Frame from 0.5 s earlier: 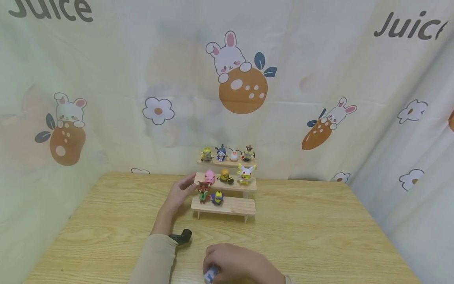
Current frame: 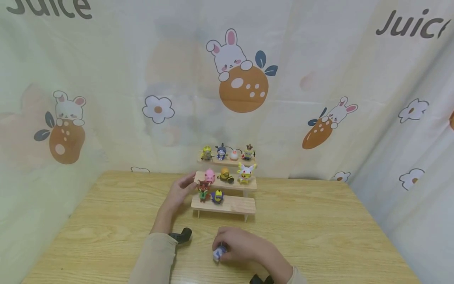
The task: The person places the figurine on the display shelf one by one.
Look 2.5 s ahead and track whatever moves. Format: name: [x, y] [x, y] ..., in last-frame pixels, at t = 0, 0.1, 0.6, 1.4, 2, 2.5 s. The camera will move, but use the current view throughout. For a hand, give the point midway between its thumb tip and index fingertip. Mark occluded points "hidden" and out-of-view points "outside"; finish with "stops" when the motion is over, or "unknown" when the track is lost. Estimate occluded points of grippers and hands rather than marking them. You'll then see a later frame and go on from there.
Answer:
small blue and white figurine: [219, 252] [221, 247] [232, 225] [238, 200] [231, 199] hidden
right hand: [225, 252] [226, 247] [236, 223] [242, 197] [236, 196] unknown

